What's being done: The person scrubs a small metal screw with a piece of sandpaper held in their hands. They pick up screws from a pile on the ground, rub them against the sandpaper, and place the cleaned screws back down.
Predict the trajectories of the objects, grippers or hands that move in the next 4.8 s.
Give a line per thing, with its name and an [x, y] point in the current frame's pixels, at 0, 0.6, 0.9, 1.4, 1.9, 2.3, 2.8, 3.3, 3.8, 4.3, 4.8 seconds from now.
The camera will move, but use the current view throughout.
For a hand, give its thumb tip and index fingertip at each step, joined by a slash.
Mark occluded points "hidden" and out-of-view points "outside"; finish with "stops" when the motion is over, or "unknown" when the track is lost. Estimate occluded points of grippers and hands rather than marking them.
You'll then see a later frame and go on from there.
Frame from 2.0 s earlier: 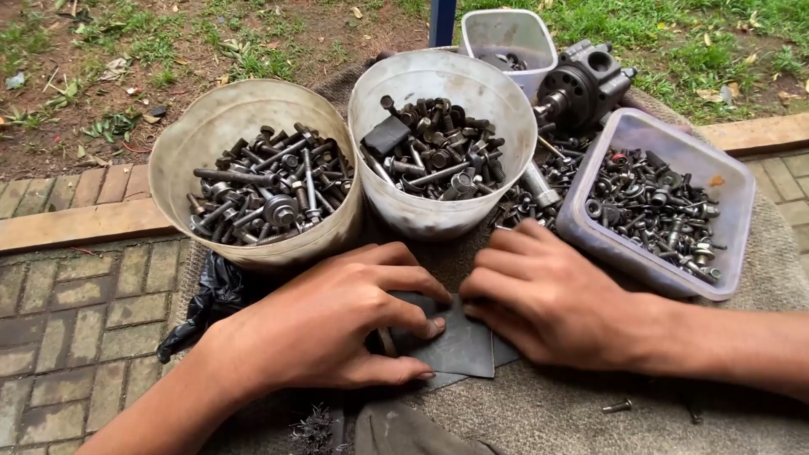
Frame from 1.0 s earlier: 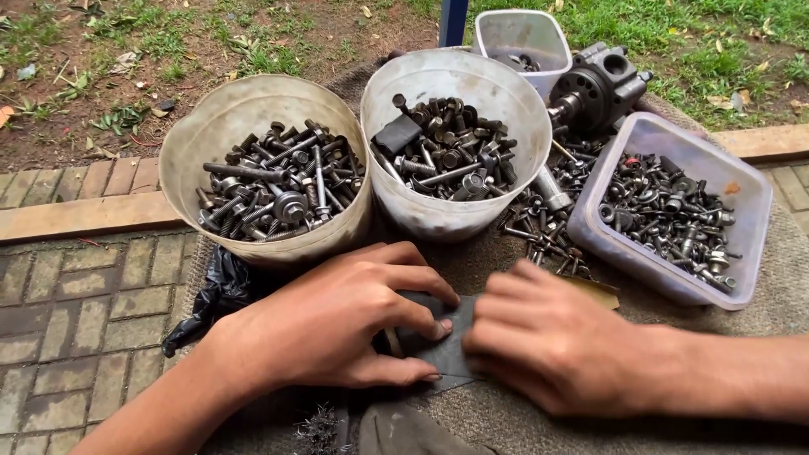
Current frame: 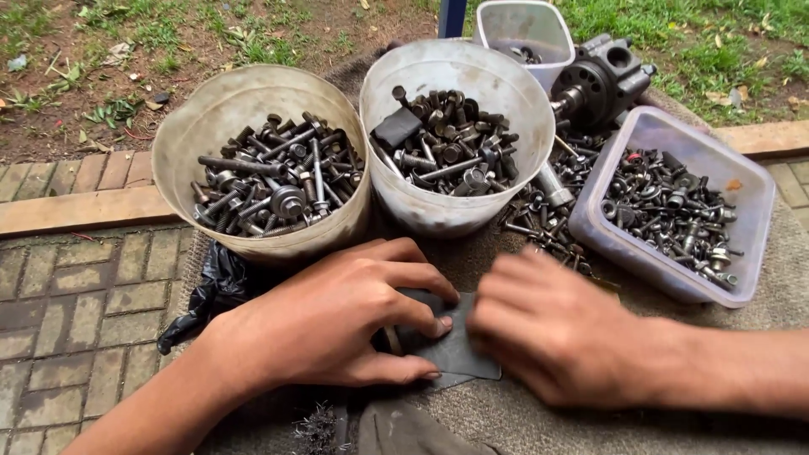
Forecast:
right hand: [472, 339]/[491, 336] [471, 357]/[484, 354] [472, 357]/[484, 354] [473, 364]/[483, 363] [480, 349]/[494, 346] [472, 337]/[490, 334] [472, 366]/[478, 358] [477, 371]/[485, 366] [476, 347]/[494, 344] [475, 319]/[491, 317] [476, 307]/[486, 302]

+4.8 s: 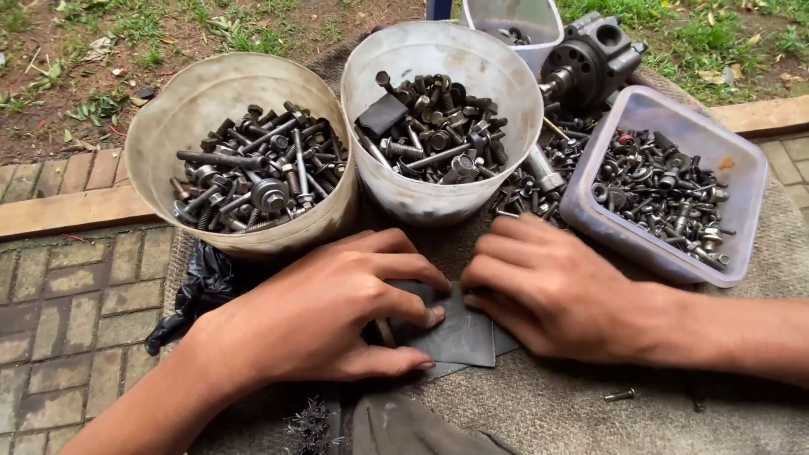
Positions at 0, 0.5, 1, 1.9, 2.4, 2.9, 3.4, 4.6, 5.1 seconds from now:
grey creased sandpaper piece: [454, 329] [455, 327] [435, 306] [479, 318] [470, 287] [525, 320] [476, 396] [482, 380] [463, 364]
left hand: [433, 366]/[437, 326] [431, 366]/[437, 324] [419, 320]/[423, 258] [446, 362]/[426, 329] [439, 287]/[476, 246] [492, 351]/[458, 336] [493, 340]/[473, 345] [474, 305]/[478, 321] [456, 285]/[458, 294]
right hand: [466, 295]/[476, 291] [463, 291]/[470, 279] [474, 276]/[463, 263] [491, 268]/[489, 256] [479, 389]/[484, 293] [536, 302]/[514, 297] [550, 354]/[498, 326] [491, 324]/[520, 333] [480, 363]/[512, 353]

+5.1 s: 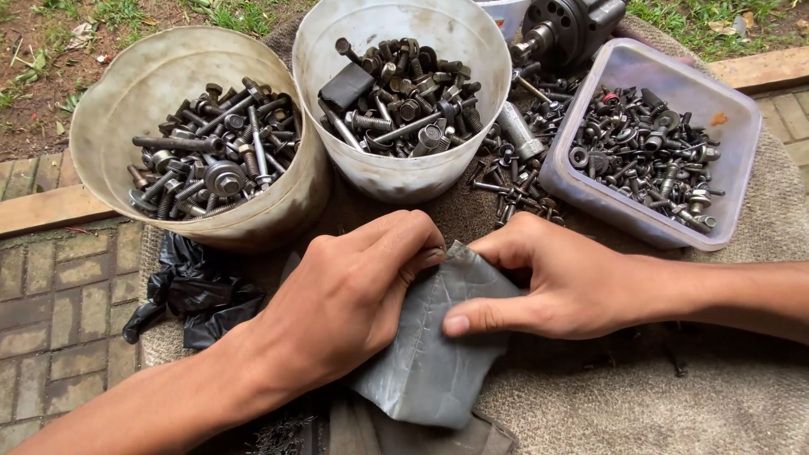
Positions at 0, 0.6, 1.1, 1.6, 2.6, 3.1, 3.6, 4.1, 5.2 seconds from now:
grey creased sandpaper piece: [432, 335] [445, 284] [448, 277] [550, 234] [460, 294] [469, 305] [468, 314] [449, 314] [477, 330]
torn grey sandpaper half: hidden hidden hidden [377, 287] [376, 287] [373, 323] hidden hidden [335, 248]
left hand: [424, 256]/[425, 264] [416, 224]/[417, 238] [417, 221]/[409, 240] [384, 208]/[391, 201] [434, 309]/[408, 248] [415, 294]/[389, 275] [435, 338]/[409, 264] [453, 255]/[448, 245] [468, 269]/[434, 296]
right hand: [449, 333]/[485, 322] [451, 279]/[517, 271] [452, 279]/[510, 282] [524, 238]/[533, 223] [457, 279]/[468, 228] [471, 277]/[496, 254] [463, 270]/[505, 256] [479, 258]/[473, 239] [478, 261]/[506, 270]

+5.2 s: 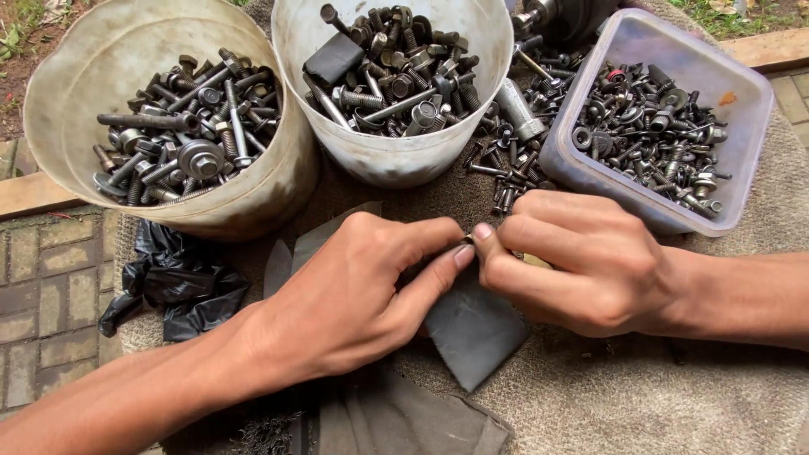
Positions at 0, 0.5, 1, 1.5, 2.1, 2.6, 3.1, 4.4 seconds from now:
grey creased sandpaper piece: [475, 322] [462, 335] [475, 293] [477, 294] [454, 295] [454, 311] [450, 306] [444, 291]
torn grey sandpaper half: [324, 234] [324, 234] [367, 244] [405, 252] [263, 249] stops
flat dark grey sandpaper sheet: [401, 299] [401, 299] [401, 299] [418, 268] hidden hidden hidden hidden
left hand: [466, 257]/[429, 286] [464, 264]/[428, 288] [463, 328]/[444, 209] [423, 295]/[396, 259] [460, 344]/[458, 208] [447, 342]/[467, 230] [447, 347]/[467, 217] [435, 340]/[415, 299]
right hand: [476, 249]/[506, 258] [479, 253]/[507, 253] [511, 242]/[548, 242] [530, 242]/[551, 233] [541, 220]/[481, 202] [450, 310]/[446, 310] [471, 321]/[451, 303] [471, 343]/[495, 328]

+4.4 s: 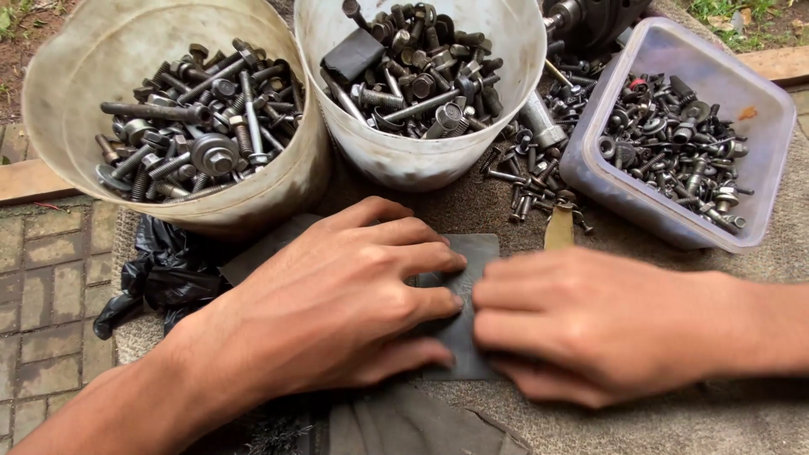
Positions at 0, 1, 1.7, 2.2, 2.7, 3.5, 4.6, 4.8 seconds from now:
grey creased sandpaper piece: [463, 307] [454, 307] [443, 308] [445, 308] [457, 312] [450, 307] [453, 305] [462, 310]
left hand: [453, 359]/[431, 314] [429, 340]/[432, 234] [408, 329]/[428, 236] [408, 323]/[432, 231] [411, 331]/[429, 235] [413, 320]/[425, 241] [415, 311]/[433, 237] [423, 313]/[434, 239]
right hand: [491, 365]/[515, 348] [458, 292]/[488, 289] [446, 328]/[455, 316] [434, 334]/[433, 314] [457, 255]/[448, 237] [443, 366]/[473, 357] [454, 345]/[468, 340] [460, 260]/[477, 265]

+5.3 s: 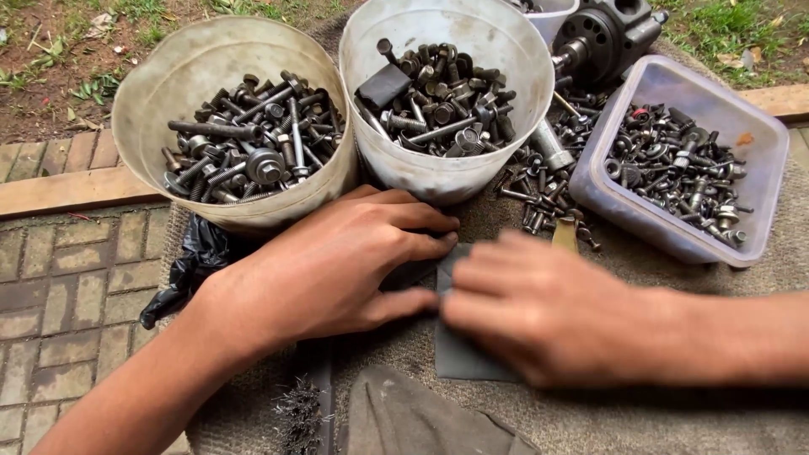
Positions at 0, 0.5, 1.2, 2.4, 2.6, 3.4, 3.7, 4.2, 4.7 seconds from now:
left hand: [438, 301]/[458, 245] [444, 297]/[456, 243] [436, 264]/[456, 242] [441, 288]/[457, 246] [441, 287]/[457, 245] [441, 287]/[457, 242] [440, 287]/[455, 243] [440, 290]/[453, 245] [446, 290]/[456, 246]
right hand: [458, 322]/[471, 322] [472, 266]/[484, 267] [474, 349]/[484, 358] [499, 263]/[507, 253] [504, 333]/[513, 319] [489, 267]/[508, 264] [481, 270]/[503, 270] [483, 352]/[500, 349] [476, 264]/[486, 255]

